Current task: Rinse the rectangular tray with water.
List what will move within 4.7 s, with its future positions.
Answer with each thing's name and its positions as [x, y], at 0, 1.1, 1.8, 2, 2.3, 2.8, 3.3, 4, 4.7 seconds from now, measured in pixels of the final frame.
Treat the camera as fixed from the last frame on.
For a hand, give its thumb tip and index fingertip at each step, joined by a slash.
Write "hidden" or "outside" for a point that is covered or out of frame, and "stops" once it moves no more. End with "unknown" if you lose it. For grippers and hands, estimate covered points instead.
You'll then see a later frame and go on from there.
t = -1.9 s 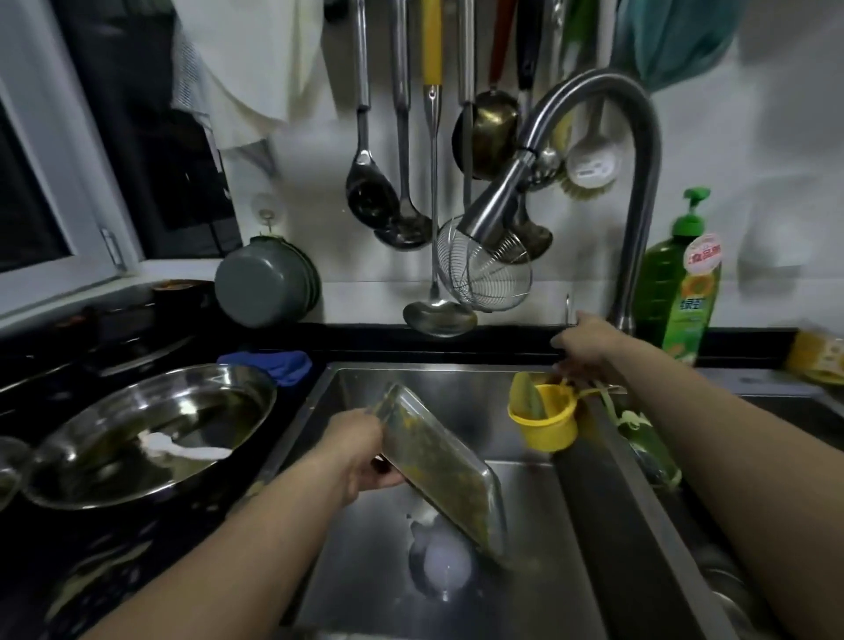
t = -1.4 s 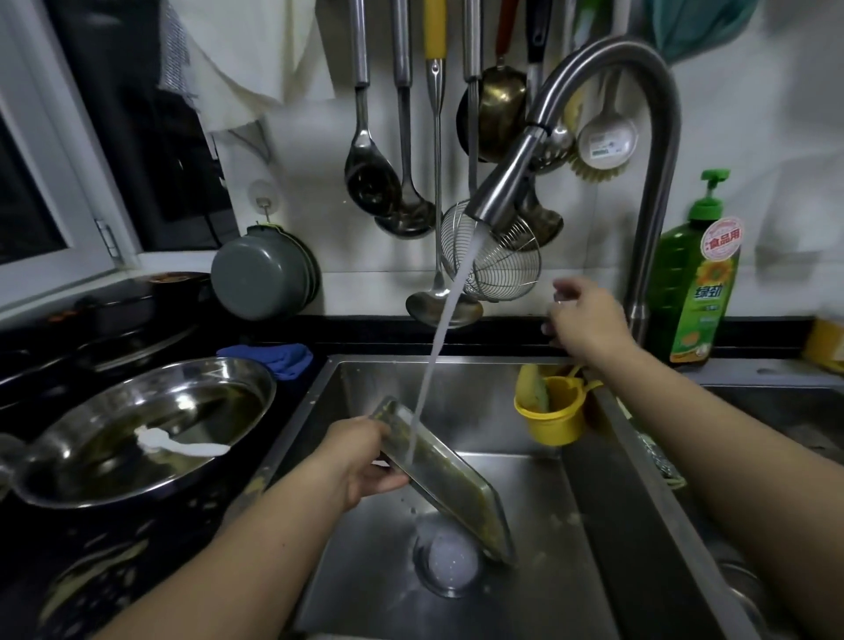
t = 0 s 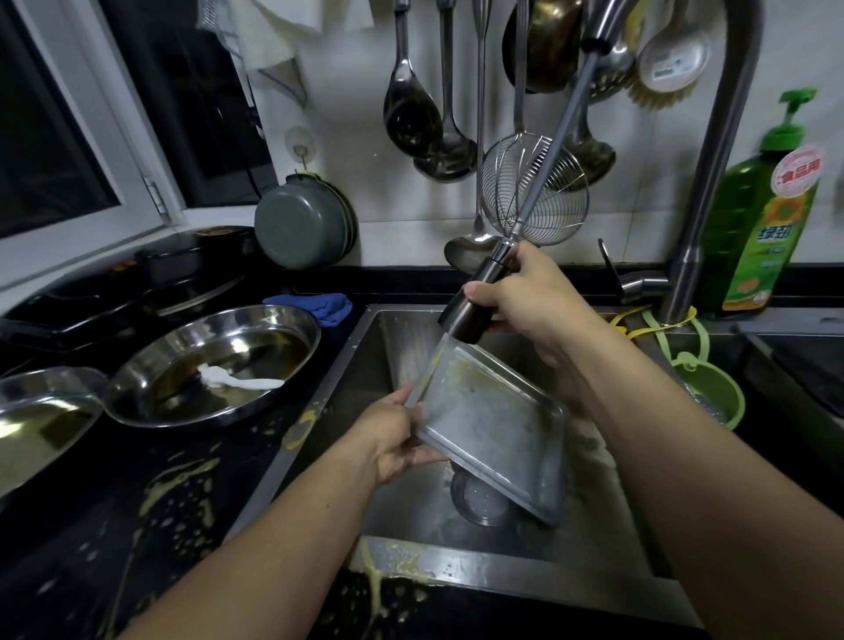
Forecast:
rectangular metal tray: [489, 428] [483, 452] [482, 454] [479, 450] [484, 452] [493, 453] [496, 457] [519, 425] [483, 429]
pull-out faucet spray head: [477, 293] [477, 290] [519, 285] [554, 293] [576, 308] [493, 297] [546, 314] [608, 309] [503, 301]
left hand: [429, 419]/[431, 388] [425, 413]/[429, 403] [430, 417]/[427, 405] [426, 414]/[425, 404] [429, 414]/[429, 404] [433, 407]/[437, 408] [423, 410]/[443, 409] [495, 352]/[484, 366] [438, 361]/[452, 372]
right hand: [464, 291]/[478, 261] [463, 287]/[484, 253] [505, 282]/[531, 253] [542, 290]/[564, 258] [562, 310]/[577, 275] [481, 295]/[507, 264] [535, 312]/[548, 282] [610, 298]/[622, 268] [498, 296]/[507, 274]

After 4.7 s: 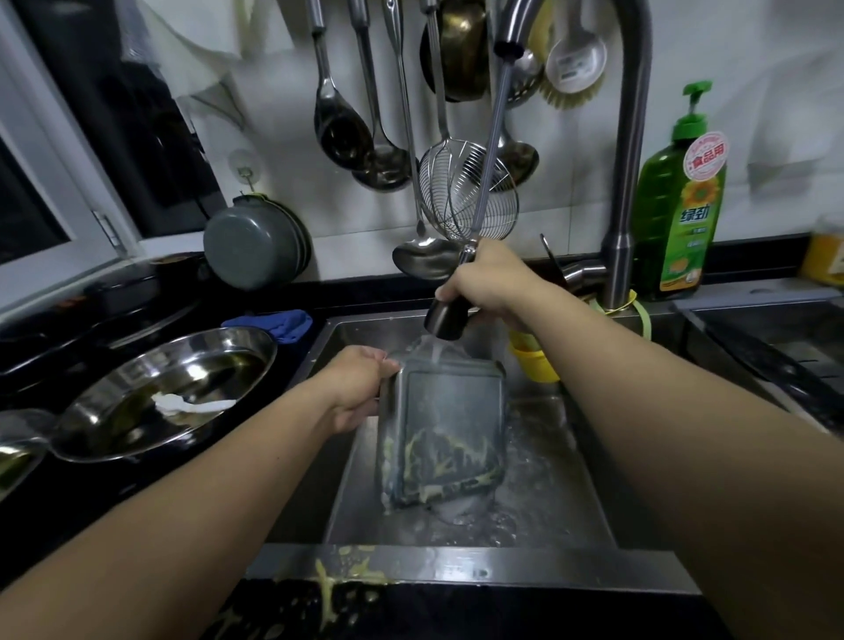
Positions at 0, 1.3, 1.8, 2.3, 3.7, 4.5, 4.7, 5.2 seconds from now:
rectangular metal tray: [443, 428] [444, 422] [414, 418] [419, 412] [431, 427] [452, 419] [449, 418] [431, 412]
pull-out faucet spray head: [452, 301] [458, 320] [490, 324] [507, 317] [506, 300] [439, 304] [443, 308] [512, 320]
left hand: [393, 365]/[408, 375] [378, 384]/[390, 373] [330, 404]/[326, 388] [327, 399]/[334, 396] [359, 364]/[386, 367] [409, 382]/[422, 367] [407, 382]/[419, 363] [408, 361]/[417, 361]
right hand: [439, 296]/[448, 274] [444, 309]/[455, 287] [477, 314]/[487, 300] [492, 312]/[503, 289] [488, 294]/[505, 267] [420, 300]/[431, 268] [426, 303]/[436, 274] [496, 306]/[507, 289]

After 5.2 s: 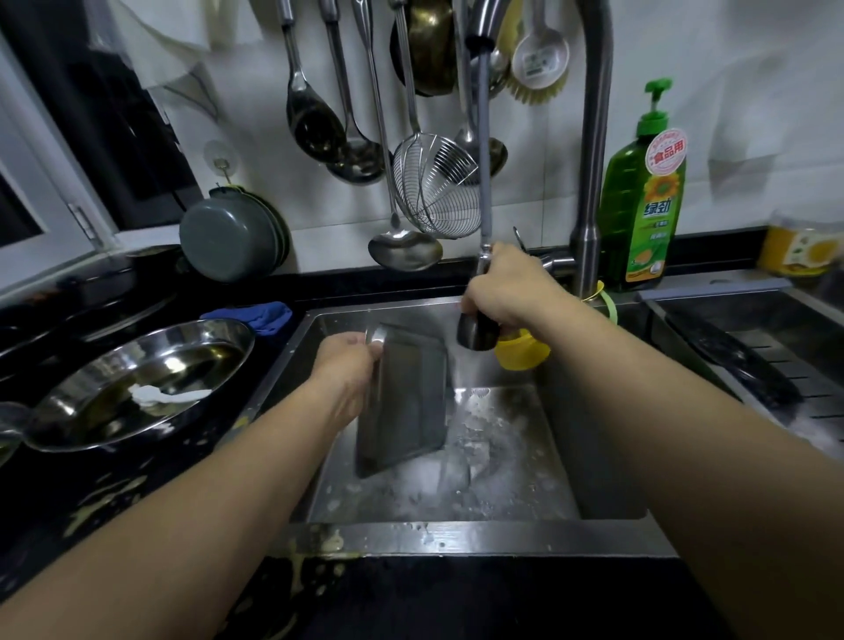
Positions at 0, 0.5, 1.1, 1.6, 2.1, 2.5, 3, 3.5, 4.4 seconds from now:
rectangular metal tray: [404, 399] [399, 466] [410, 399] [423, 390] [447, 411] [458, 430] [449, 435] [424, 405] [375, 367]
pull-out faucet spray head: [480, 309] [493, 309] [437, 316] [416, 313] [419, 312] [421, 314] [435, 291] [480, 314] [471, 117]
faucet lever handle: [520, 241] [520, 241] [520, 241] [520, 241] [520, 241] [520, 241] [520, 241] [520, 241] [528, 217]
left hand: [382, 349]/[391, 349] [388, 433]/[405, 425] [369, 435]/[376, 435] [385, 424]/[397, 415] [392, 419]/[404, 416] [392, 411]/[396, 407] [379, 419]/[391, 413] [356, 398]/[371, 390] [377, 313]/[372, 312]
right hand: [464, 295]/[475, 279] [477, 306]/[491, 280] [424, 308]/[433, 282] [403, 303]/[412, 281] [408, 303]/[416, 279] [409, 305]/[416, 282] [417, 283]/[440, 260] [465, 310]/[473, 282] [527, 257]/[513, 238]

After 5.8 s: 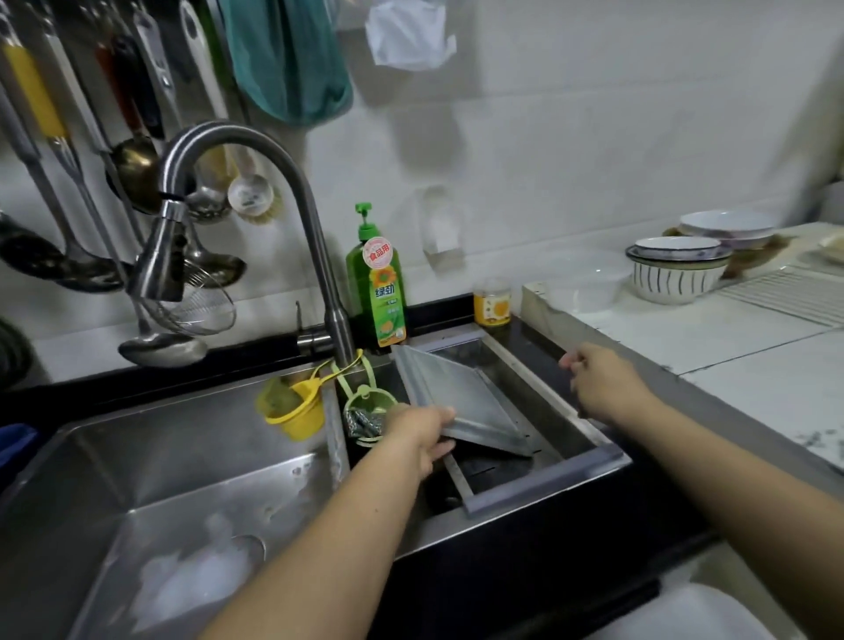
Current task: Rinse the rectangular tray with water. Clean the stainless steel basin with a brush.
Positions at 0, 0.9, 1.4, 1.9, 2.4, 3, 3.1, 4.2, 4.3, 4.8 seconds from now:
left hand: [453, 414]/[438, 410] outside outside outside outside outside outside outside outside outside
right hand: [579, 362]/[562, 371] [46, 533]/[29, 543] outside outside outside outside outside outside outside outside

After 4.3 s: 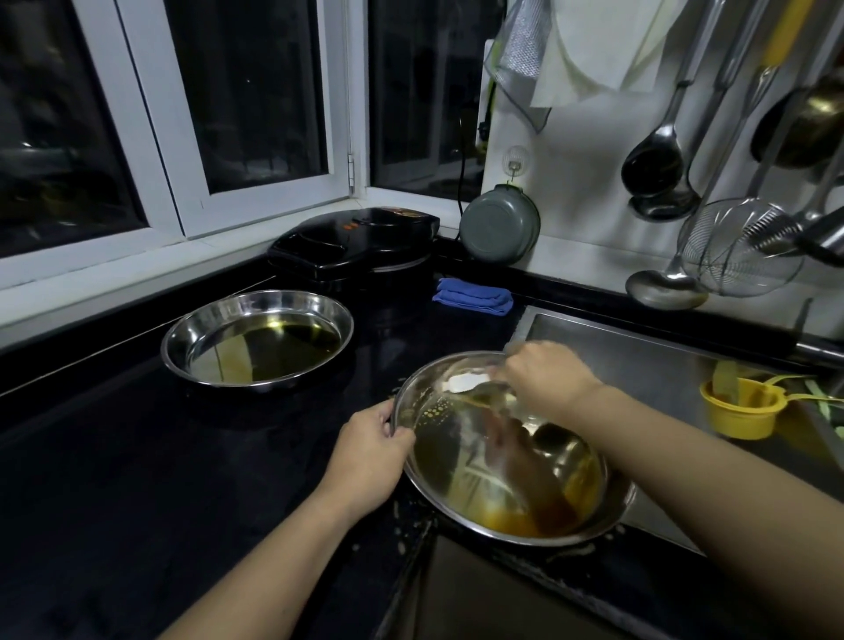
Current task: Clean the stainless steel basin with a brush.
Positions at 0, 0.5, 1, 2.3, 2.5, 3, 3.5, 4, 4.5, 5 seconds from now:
white dish brush: [475, 380] [437, 427] [448, 459] [454, 464] [505, 386] [526, 395] [525, 410] [462, 443] [442, 432] [536, 522]
left hand: [405, 430]/[432, 419] [411, 427]/[436, 413] [410, 435]/[435, 418] [407, 426]/[428, 414] [409, 428]/[428, 408] [407, 425]/[417, 401] [409, 420]/[408, 395] [409, 420]/[412, 396] [411, 422]/[423, 406] [407, 424]/[419, 405]
right hand: [502, 387]/[489, 382] [476, 419]/[480, 451] [475, 442]/[490, 462] [475, 455]/[505, 486] [527, 401]/[536, 410] [551, 399]/[559, 416] [544, 407]/[568, 428] [487, 439]/[492, 462] [469, 420]/[473, 442] [566, 503]/[545, 526]

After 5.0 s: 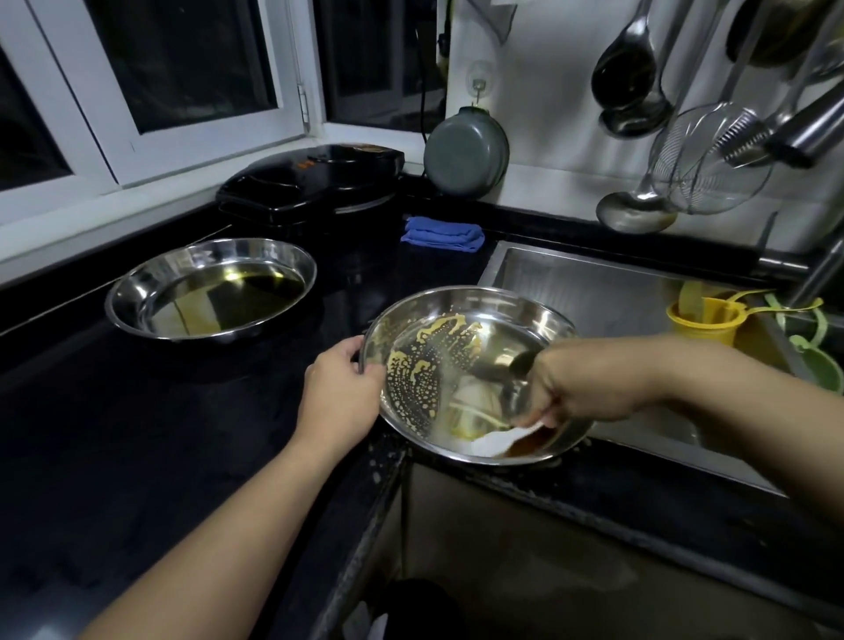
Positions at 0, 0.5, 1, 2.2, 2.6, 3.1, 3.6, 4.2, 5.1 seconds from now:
white dish brush: [504, 439] [431, 407] [450, 396] [484, 331] [450, 322] [391, 317] [401, 319] [467, 284] [412, 275]
left hand: [376, 362]/[387, 342] [375, 363]/[388, 342] [379, 363]/[391, 345] [380, 357]/[381, 337] [382, 348]/[378, 330] [385, 347]/[381, 329] [381, 352]/[373, 329] [381, 356]/[378, 329] [382, 357]/[381, 333]
right hand: [536, 423]/[514, 444] [454, 394]/[456, 411] [477, 383]/[471, 395] [515, 332]/[527, 352] [494, 340]/[460, 334] [427, 345]/[402, 321] [439, 350]/[414, 322] [474, 253]/[475, 249] [398, 256]/[398, 262]

